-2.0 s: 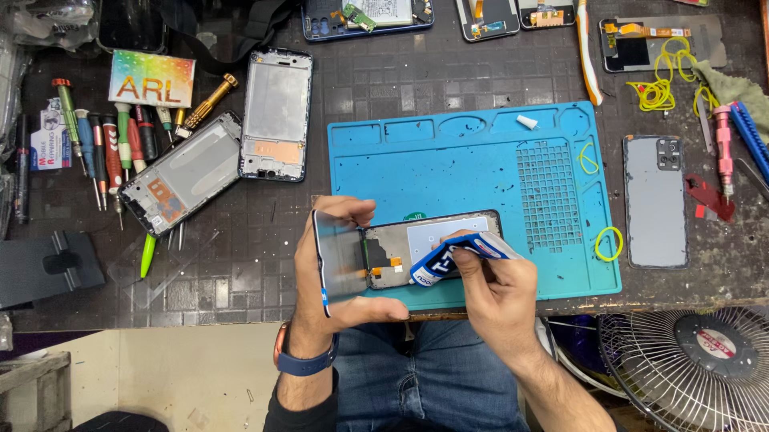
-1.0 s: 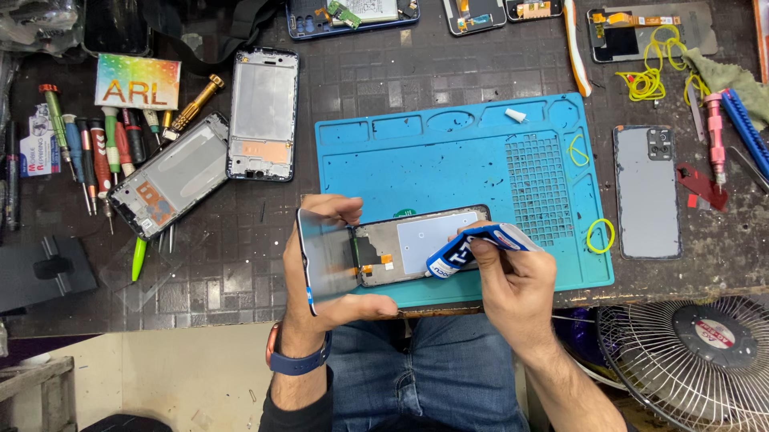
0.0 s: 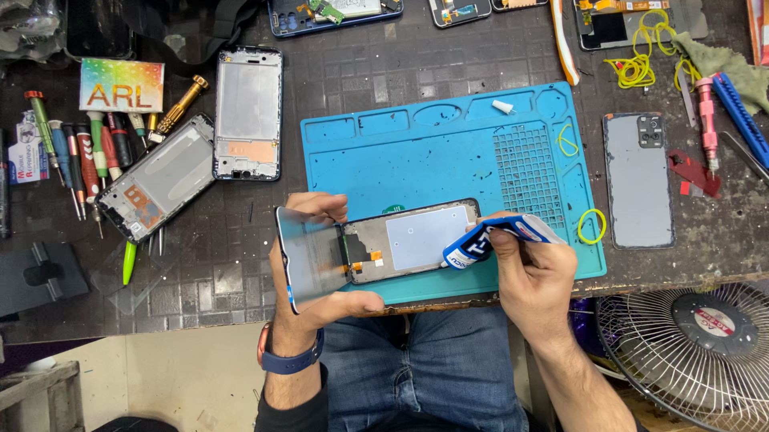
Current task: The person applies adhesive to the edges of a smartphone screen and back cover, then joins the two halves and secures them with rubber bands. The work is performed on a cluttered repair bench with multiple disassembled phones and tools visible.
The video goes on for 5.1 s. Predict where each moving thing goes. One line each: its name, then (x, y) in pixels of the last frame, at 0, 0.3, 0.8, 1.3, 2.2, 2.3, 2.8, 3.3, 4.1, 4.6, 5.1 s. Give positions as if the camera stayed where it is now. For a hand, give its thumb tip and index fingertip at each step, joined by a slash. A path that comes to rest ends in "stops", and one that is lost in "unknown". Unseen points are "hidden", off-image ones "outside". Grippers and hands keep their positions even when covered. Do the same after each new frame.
blue and white T-7000 glue tube: (494, 232) (501, 232) (513, 232) (530, 233) (546, 227) (548, 228) (551, 225) (560, 224) (565, 224) (569, 235) (507, 246)
right hand: (494, 232)/(486, 224) (500, 229)/(491, 224) (513, 227)/(507, 218) (530, 228)/(517, 223) (549, 223)/(534, 216) (548, 223)/(533, 217) (555, 220)/(541, 215) (561, 217)/(547, 213) (565, 218)/(552, 210) (604, 227)/(570, 206) (557, 247)/(510, 225)

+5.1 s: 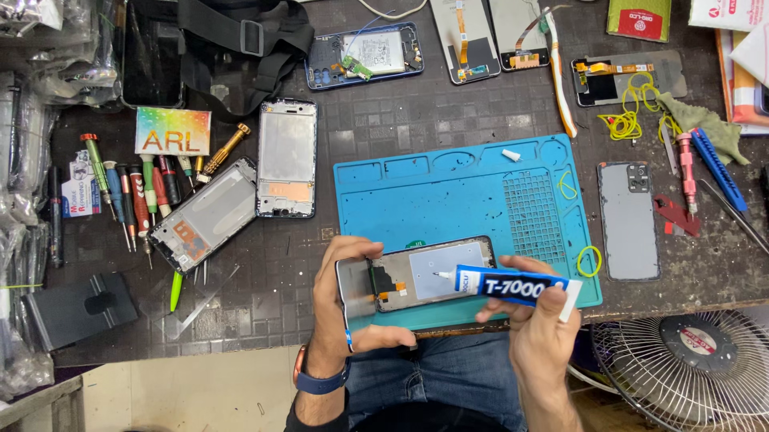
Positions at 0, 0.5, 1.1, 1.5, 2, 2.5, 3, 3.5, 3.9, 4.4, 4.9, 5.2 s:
blue and white T-7000 glue tube: (515, 286) (433, 284) (426, 274) (424, 274) (427, 270) (433, 269) (441, 267) (451, 266) (461, 263) (471, 262) (481, 261) (488, 259)
right hand: (560, 290)/(517, 265) (453, 284)/(443, 270) (442, 280)/(435, 263) (440, 278)/(432, 259) (443, 275)/(436, 258) (450, 274)/(442, 258) (457, 274)/(450, 257) (468, 272)/(460, 255) (477, 269)/(470, 254) (487, 267)/(480, 254) (498, 266)/(491, 253) (506, 266)/(501, 251)

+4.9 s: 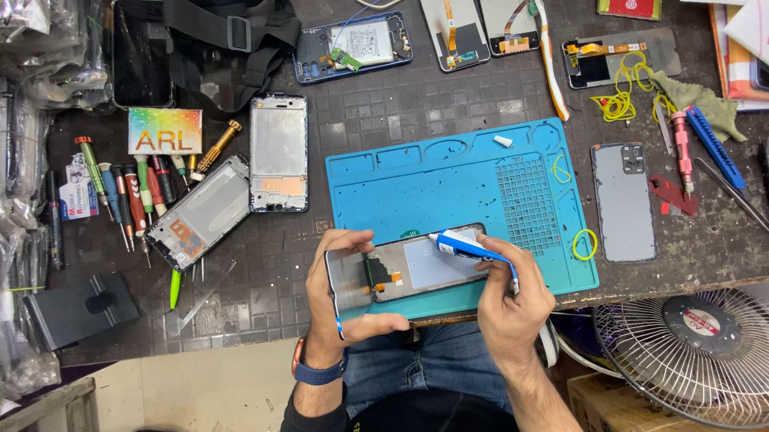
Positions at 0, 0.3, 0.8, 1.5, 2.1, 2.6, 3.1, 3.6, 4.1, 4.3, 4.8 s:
blue and white T-7000 glue tube: (478, 250) (485, 248) (497, 245) (516, 243) (526, 241) (531, 241) (535, 243) (538, 245) (540, 246) (540, 247) (727, 246)
right hand: (495, 254)/(488, 240) (503, 253)/(497, 239) (517, 250)/(511, 239) (536, 249)/(531, 235) (545, 246)/(541, 232) (553, 246)/(548, 232) (557, 245)/(552, 232) (560, 247)/(554, 235) (563, 249)/(556, 238) (564, 252)/(558, 239) (728, 262)/(711, 246)

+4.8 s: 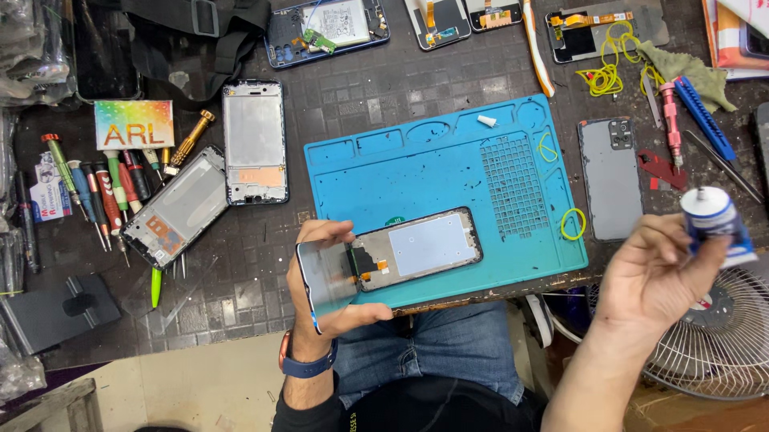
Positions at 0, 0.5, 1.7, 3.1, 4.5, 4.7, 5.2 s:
blue and white T-7000 glue tube: (717, 224) (572, 241) (578, 247) (506, 221) (494, 362) (483, 346) (460, 307)
black Blue Horse phone screen: (327, 282) (328, 285) (329, 285) (364, 285) (420, 189) (429, 186) (427, 181)
open phone body with pale battery panel: (416, 250) (416, 250) (416, 250) (404, 225) (406, 217) stops
left hand: (392, 315)/(347, 227) (395, 317)/(350, 228) (395, 319)/(350, 228) (378, 317)/(366, 251) (403, 189)/(401, 161) (411, 187)/(409, 160) (410, 180)/(413, 151)
right hand: (718, 241)/(702, 225) (597, 233)/(574, 224) (603, 239)/(582, 231) (527, 213)/(505, 207) (468, 372)/(464, 346) (566, 375)/(567, 332) (473, 315)/(471, 291)

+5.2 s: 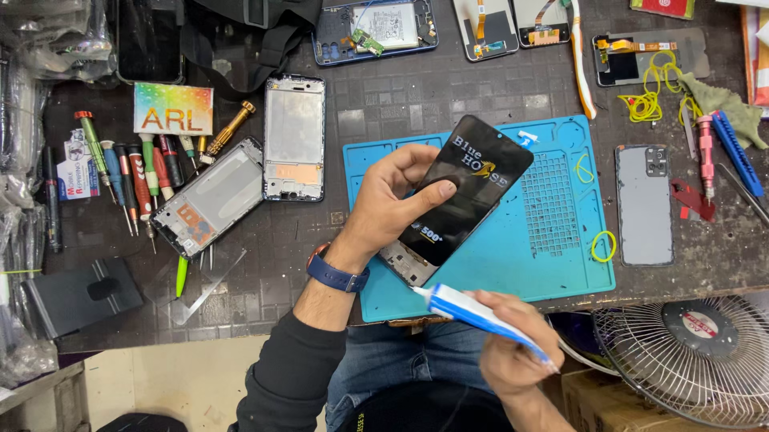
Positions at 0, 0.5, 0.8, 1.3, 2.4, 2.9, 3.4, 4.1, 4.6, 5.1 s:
blue and white T-7000 glue tube: (487, 320) (427, 288) (426, 288) (429, 286) (438, 284) (445, 285) (452, 288) (459, 292) stops
right hand: (500, 329)/(499, 305) (435, 289)/(431, 272) (436, 288)/(431, 272) (440, 285)/(432, 271) (453, 283)/(443, 273) (463, 283)/(450, 274) (473, 285)/(456, 274) (481, 289)/(466, 277) (486, 286)/(471, 278) (482, 279)/(472, 276)

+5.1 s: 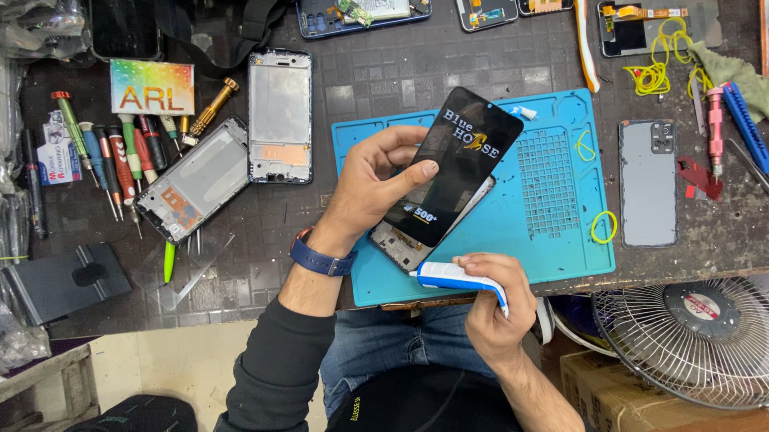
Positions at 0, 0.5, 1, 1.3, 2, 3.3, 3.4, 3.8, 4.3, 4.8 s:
blue and white T-7000 glue tube: (464, 280) (468, 279) (471, 276) (474, 274) (485, 273) (599, 183) stops
black Blue Horse phone screen: (453, 169) (452, 169) (452, 168) (452, 168) (450, 169) (447, 212) (444, 212) (438, 214) stops
left hand: (433, 168)/(438, 137) (433, 170)/(438, 138) (431, 169)/(436, 136) (432, 169)/(436, 136) (431, 170)/(434, 138) (438, 209)/(439, 165) (415, 184)/(416, 147) (362, 163)/(362, 144) (411, 280)/(363, 234) (408, 281)/(367, 241)
right hand: (482, 267)/(472, 265) (487, 266)/(476, 265) (494, 265)/(481, 264) (495, 264)/(485, 262) (512, 265)/(503, 260) (487, 199)/(508, 154) (483, 198)/(497, 157) (475, 195)/(484, 157) (474, 192)/(483, 154) (469, 193)/(479, 158)

